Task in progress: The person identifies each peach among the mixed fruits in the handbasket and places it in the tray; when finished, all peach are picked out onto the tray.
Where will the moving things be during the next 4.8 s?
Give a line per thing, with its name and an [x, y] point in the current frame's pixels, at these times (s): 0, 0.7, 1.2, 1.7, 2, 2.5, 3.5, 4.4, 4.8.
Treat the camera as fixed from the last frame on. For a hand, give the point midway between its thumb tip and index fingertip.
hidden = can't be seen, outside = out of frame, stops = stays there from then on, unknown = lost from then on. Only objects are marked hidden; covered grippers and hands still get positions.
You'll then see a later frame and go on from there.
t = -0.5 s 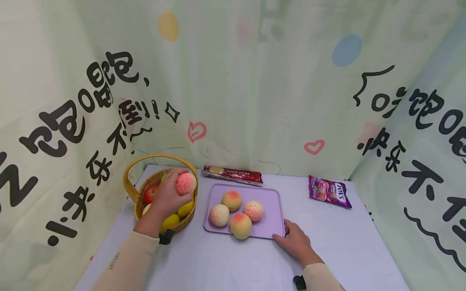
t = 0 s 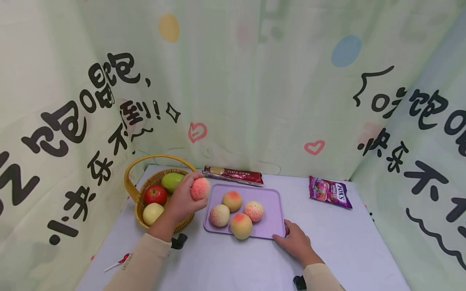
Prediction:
pink speckled peach: [200, 189] [218, 194] [235, 199] [254, 205] [260, 206] [266, 209] [270, 214] [274, 222] [271, 223]
left hand: [213, 186] [230, 192] [248, 197] [266, 203] [270, 206] [276, 208] [279, 213] [283, 220] [281, 219]

